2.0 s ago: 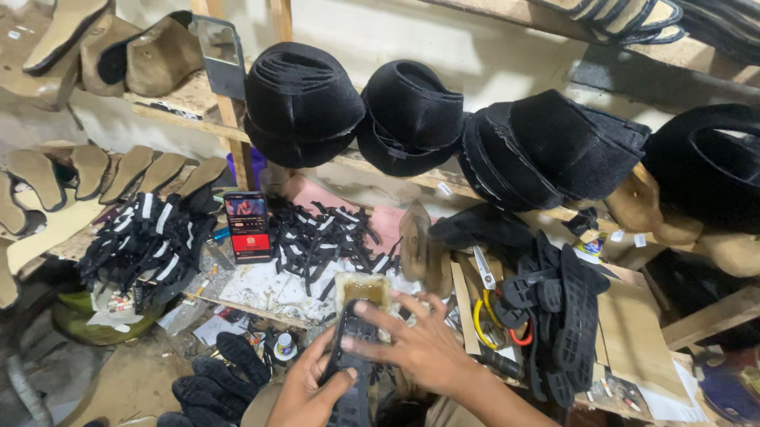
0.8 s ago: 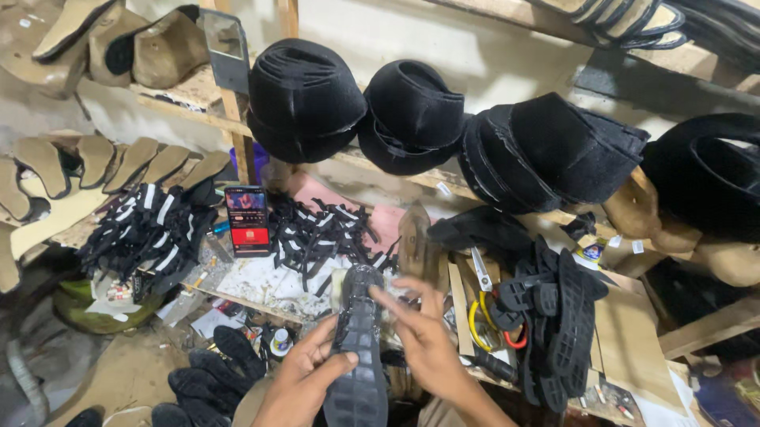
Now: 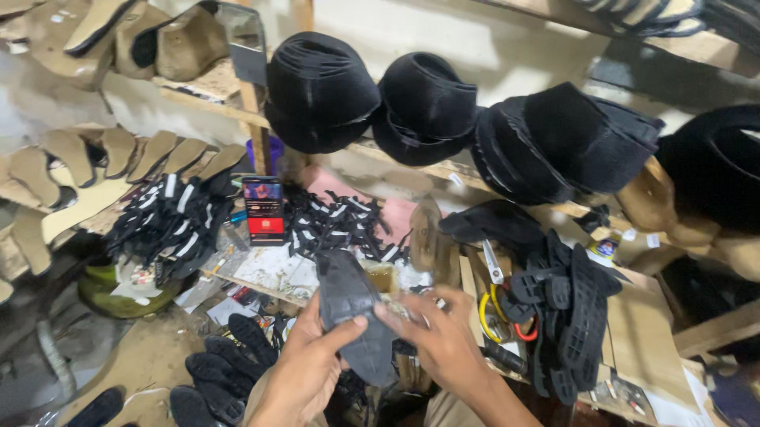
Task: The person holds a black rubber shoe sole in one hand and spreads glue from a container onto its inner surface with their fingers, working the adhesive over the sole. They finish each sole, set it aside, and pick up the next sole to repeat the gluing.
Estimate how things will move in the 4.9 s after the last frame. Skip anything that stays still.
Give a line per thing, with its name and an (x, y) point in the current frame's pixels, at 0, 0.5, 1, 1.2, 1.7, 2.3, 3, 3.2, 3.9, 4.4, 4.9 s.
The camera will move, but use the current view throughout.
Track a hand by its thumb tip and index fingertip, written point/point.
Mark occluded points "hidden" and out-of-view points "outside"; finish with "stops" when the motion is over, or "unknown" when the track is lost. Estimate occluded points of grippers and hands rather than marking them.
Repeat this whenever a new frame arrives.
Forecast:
black rubber shoe sole: (354, 316) (342, 300) (344, 262) (326, 253) (363, 320) (372, 314) (336, 306) (339, 314) (374, 342) (351, 332) (344, 337)
left hand: (359, 322)/(352, 283) (357, 312)/(338, 274) (339, 299)/(313, 244) (328, 258)/(303, 221) (372, 287)/(376, 259) (374, 305)/(374, 273) (338, 304)/(335, 271) (339, 309)/(332, 273) (374, 327)/(372, 277) (351, 313)/(338, 278) (295, 311)/(350, 289)
right hand: (416, 326)/(379, 311) (410, 353)/(378, 329) (429, 324)/(426, 291) (389, 307)/(392, 280) (407, 289)/(384, 265) (404, 296)/(413, 242) (394, 311)/(384, 288) (377, 296)/(380, 287) (423, 294)/(369, 285) (415, 330)/(377, 291) (389, 311)/(388, 279)

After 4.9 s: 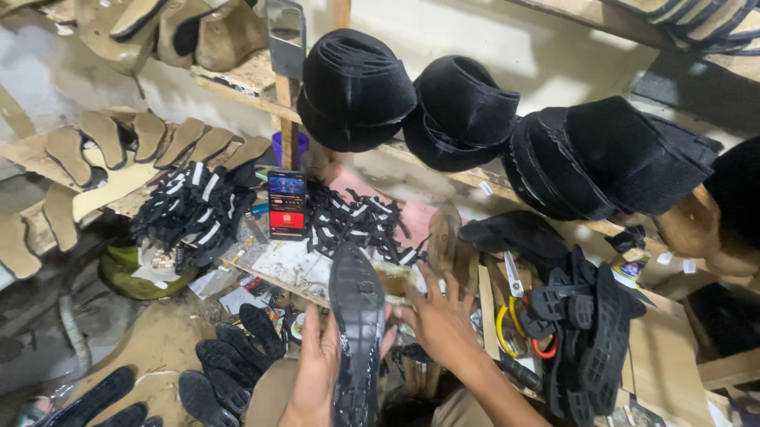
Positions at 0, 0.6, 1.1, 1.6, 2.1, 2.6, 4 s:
black rubber shoe sole: (357, 338) (379, 338) (374, 353) (258, 327) outside outside outside
left hand: (310, 308)/(366, 291) (331, 321)/(383, 306) (322, 316)/(375, 302) (191, 321)/(234, 300) outside/(45, 426) (119, 395)/(130, 385) outside
right hand: (403, 315)/(403, 283) (420, 366)/(372, 368) (433, 368)/(370, 350) (387, 356)/(334, 344) (466, 356)/(455, 319) (481, 377)/(485, 331) outside/(279, 405)

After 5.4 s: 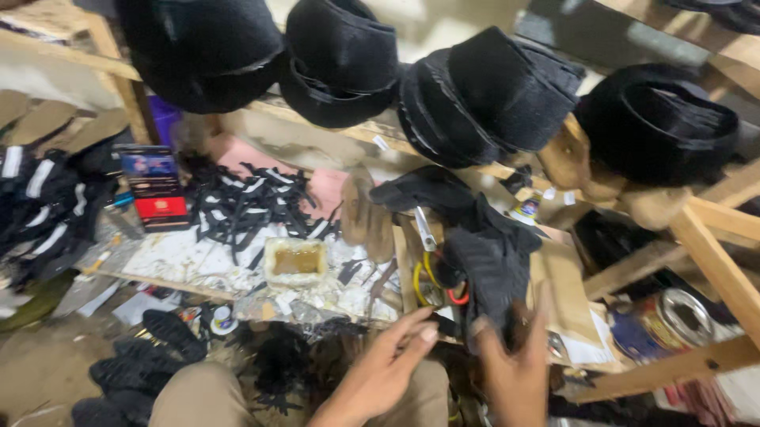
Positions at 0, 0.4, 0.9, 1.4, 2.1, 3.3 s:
black rubber shoe sole: (489, 285) (344, 336) (275, 339) (295, 320) (308, 319) (282, 296)
left hand: (422, 335)/(421, 313) (332, 359)/(331, 321) (276, 375)/(268, 328) (289, 376)/(296, 326) (298, 373)/(304, 326) (285, 294)/(279, 266)
right hand: (474, 328)/(533, 286) (369, 316)/(398, 256) (316, 274)/(312, 255) (333, 272)/(327, 261) (348, 278)/(340, 273) (359, 318)/(320, 302)

